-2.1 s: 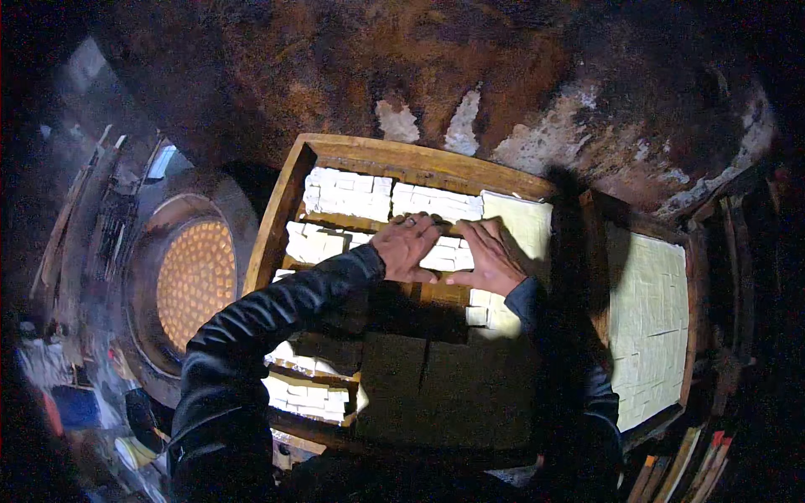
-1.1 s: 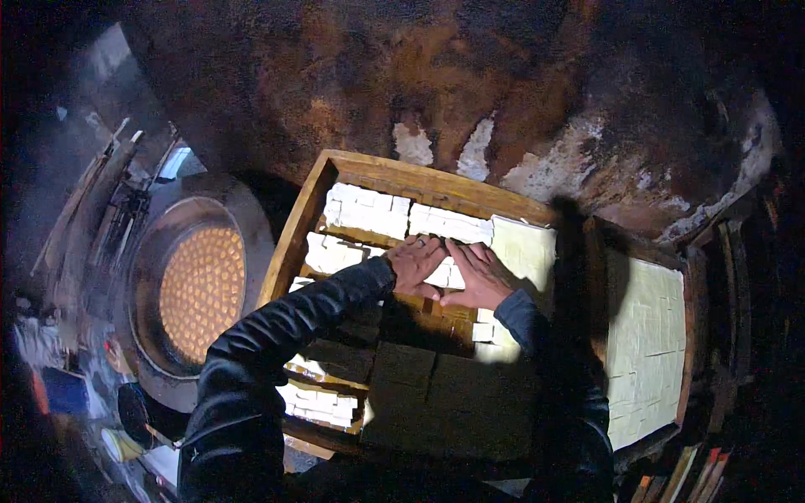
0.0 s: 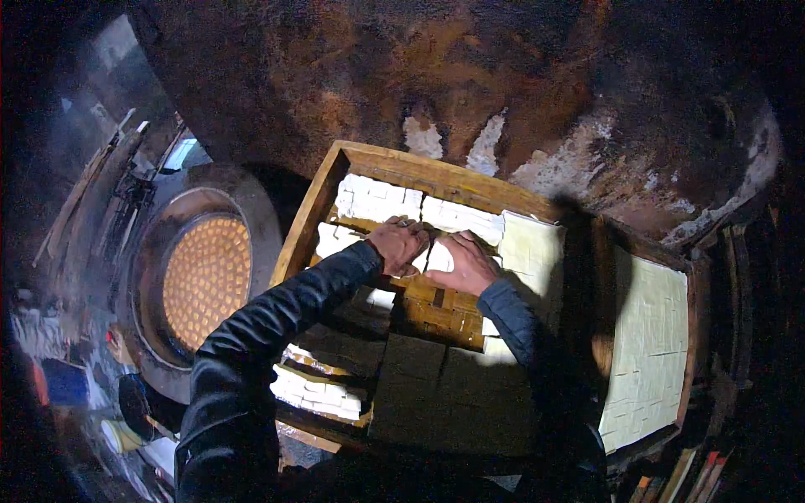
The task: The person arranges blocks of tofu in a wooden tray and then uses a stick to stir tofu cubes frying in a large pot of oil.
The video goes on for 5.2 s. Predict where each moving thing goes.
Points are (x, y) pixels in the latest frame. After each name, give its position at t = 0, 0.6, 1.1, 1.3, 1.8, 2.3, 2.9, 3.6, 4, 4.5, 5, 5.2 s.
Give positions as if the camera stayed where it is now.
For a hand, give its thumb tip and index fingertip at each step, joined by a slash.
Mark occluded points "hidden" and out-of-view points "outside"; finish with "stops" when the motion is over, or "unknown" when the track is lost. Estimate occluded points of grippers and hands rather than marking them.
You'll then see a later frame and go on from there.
stacked row of white tofu blocks: (444, 358) (444, 358) (444, 358) (444, 358) (444, 358) (443, 357) (441, 356) (446, 351) (445, 356) (445, 375) (441, 376) (436, 386)
left hand: (413, 273)/(425, 236) (417, 276)/(429, 239) (408, 339)/(410, 320) (419, 347)/(417, 332) (426, 344)/(420, 324) (436, 346)/(430, 322) (430, 345)/(432, 327) (442, 348)/(431, 319) (442, 358)/(439, 326) (439, 369)/(431, 342) (441, 366)/(433, 332) (434, 378)/(427, 348)
right hand: (430, 279)/(440, 238) (449, 284)/(460, 242) (440, 356)/(447, 329) (450, 355)/(454, 329) (440, 345)/(442, 327) (436, 345)/(440, 333) (456, 351)/(456, 333) (464, 353)/(457, 333) (459, 355)/(458, 333) (458, 372)/(460, 352) (451, 366)/(452, 348) (440, 389)/(446, 365)

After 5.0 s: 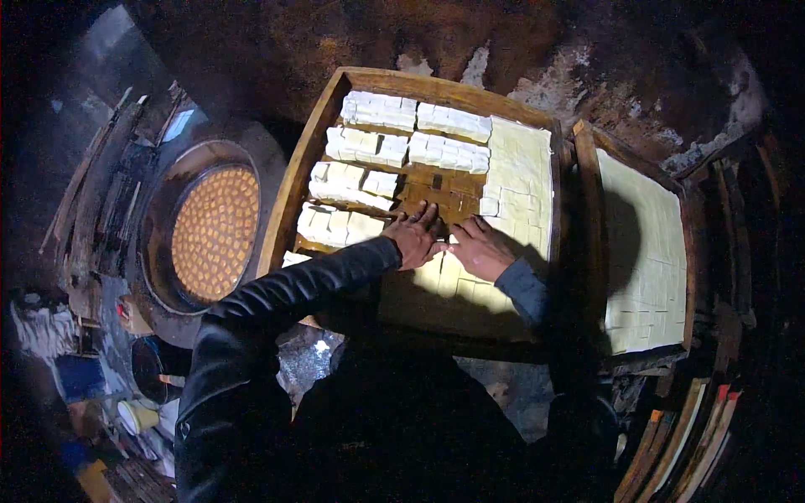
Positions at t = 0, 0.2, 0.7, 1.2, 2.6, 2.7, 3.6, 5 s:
stacked row of white tofu blocks: (444, 246) (439, 253) (444, 247) (442, 254) (430, 278) (431, 279) (431, 285) (444, 180)
left hand: (444, 250)/(435, 222) (438, 259)/(430, 233) (446, 255)/(436, 237) (443, 267)/(432, 242) (435, 290)/(429, 254) (436, 292)/(429, 259) (424, 298)/(434, 268) (441, 210)/(446, 169)
right hand: (453, 248)/(453, 232) (445, 271)/(449, 247) (444, 263)/(446, 240) (445, 269)/(454, 244) (433, 296)/(446, 259) (433, 298)/(447, 261) (443, 297)/(442, 261) (455, 211)/(458, 163)

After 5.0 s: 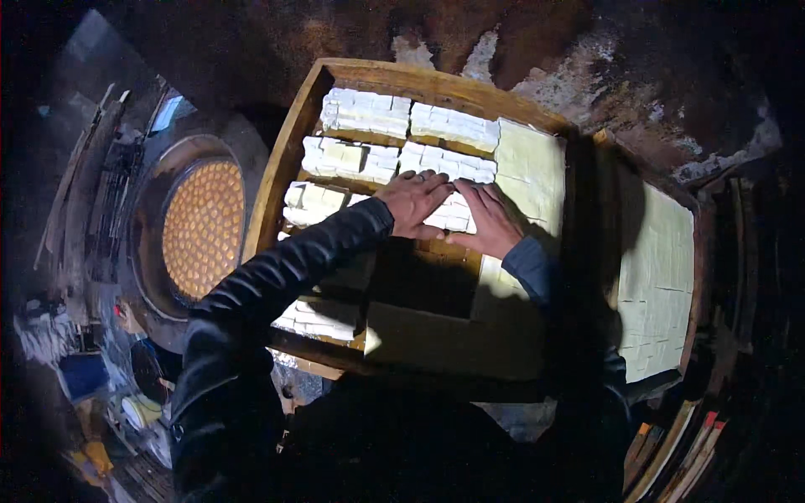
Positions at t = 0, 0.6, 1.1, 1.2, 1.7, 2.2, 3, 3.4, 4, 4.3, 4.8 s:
left hand: (439, 234)/(446, 186) (434, 237)/(444, 193) (449, 241)/(461, 199) (448, 241)/(461, 199) (428, 235)/(436, 191) (407, 235)/(424, 185) (396, 228)/(416, 178) (404, 233)/(423, 181) (418, 242)/(424, 194) (396, 302)/(410, 277) (402, 324)/(407, 305)
right hand: (454, 237)/(461, 181) (451, 243)/(457, 189) (472, 246)/(478, 211) (471, 245)/(478, 211) (446, 241)/(455, 197) (428, 237)/(439, 193) (420, 232)/(427, 192) (436, 245)/(445, 186) (451, 252)/(461, 205) (440, 320)/(442, 290) (430, 325)/(438, 305)

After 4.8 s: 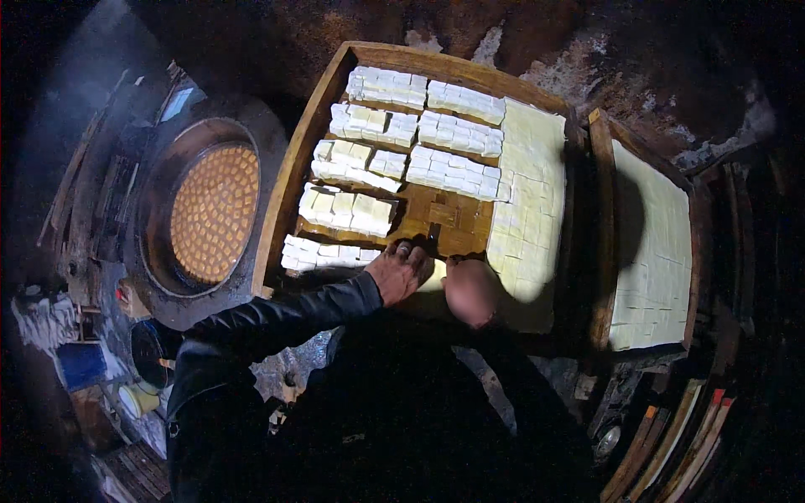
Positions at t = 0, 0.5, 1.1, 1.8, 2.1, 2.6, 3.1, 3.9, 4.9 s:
strip of white tofu blocks: (436, 270) (437, 270) (438, 272) (441, 270) (441, 275) (444, 273) (442, 273) (446, 274) (428, 284)
left hand: (418, 278)/(422, 261) (416, 274)/(437, 247) (423, 276)/(439, 244) (442, 278)/(435, 250) (438, 283)/(438, 255) (438, 283)/(439, 253) (439, 287)/(440, 258) (441, 287)/(436, 262) (407, 286)/(420, 264)
right hand: (444, 281)/(451, 261) (444, 280)/(449, 260) (441, 282)/(440, 263) (450, 277)/(452, 250) (454, 288)/(458, 264) (464, 287)/(461, 264) (461, 287)/(455, 262) (459, 288)/(457, 267) (430, 295)/(434, 273)

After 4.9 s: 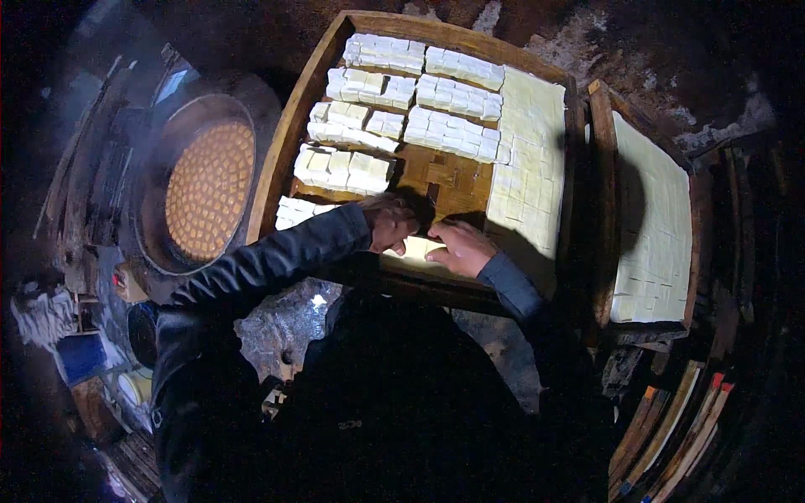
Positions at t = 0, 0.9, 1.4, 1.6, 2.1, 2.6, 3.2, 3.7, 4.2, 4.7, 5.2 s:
strip of white tofu blocks: (425, 248) (440, 253) (438, 258) (438, 257) (438, 262) (434, 228) (427, 221) stops
left hand: (403, 250)/(418, 227) (441, 260)/(439, 224) (433, 270)/(430, 243) (432, 270)/(431, 241) (419, 262)/(436, 242) (432, 244)/(434, 211) (405, 262)/(417, 250) (410, 266)/(426, 253) (408, 262)/(424, 251) (408, 265)/(423, 257) (418, 264)/(429, 257)
right hand: (428, 258)/(431, 236) (455, 260)/(455, 240) (457, 273)/(453, 246) (456, 273)/(453, 242) (461, 271)/(456, 248) (459, 247)/(455, 216) (463, 270)/(458, 262) (455, 260)/(454, 263) (454, 277)/(447, 262) (449, 279)/(438, 262) (450, 279)/(445, 265)

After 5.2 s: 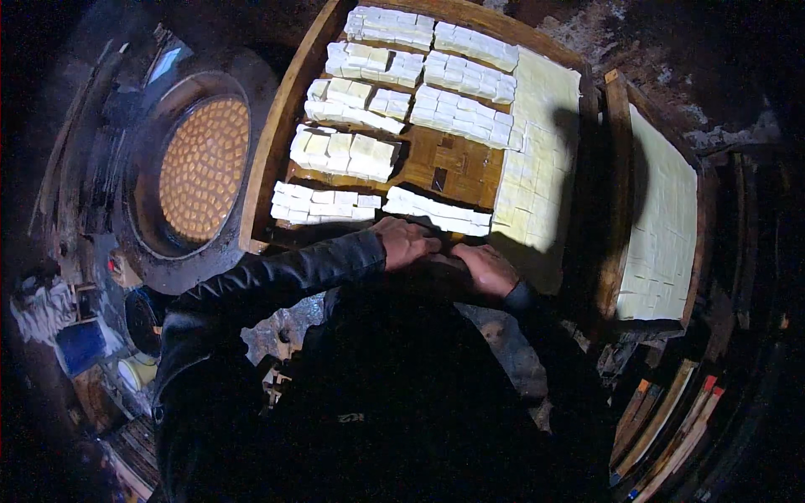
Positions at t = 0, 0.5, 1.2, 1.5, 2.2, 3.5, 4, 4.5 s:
strip of white tofu blocks: (440, 260) (456, 218) (447, 208) (446, 214) (447, 212) (430, 206) stops
left hand: (423, 252)/(435, 244) (444, 229)/(448, 203) (434, 228)/(440, 186) (432, 232)/(444, 192) (445, 236)/(463, 196) (407, 218)/(424, 181) (399, 215)/(415, 175) (391, 213)/(410, 176)
right hand: (456, 269)/(451, 253) (472, 237)/(472, 214) (459, 233)/(465, 194) (457, 231)/(462, 194) (477, 239)/(481, 201) (430, 229)/(441, 185) (423, 231)/(437, 176) (419, 226)/(428, 185)

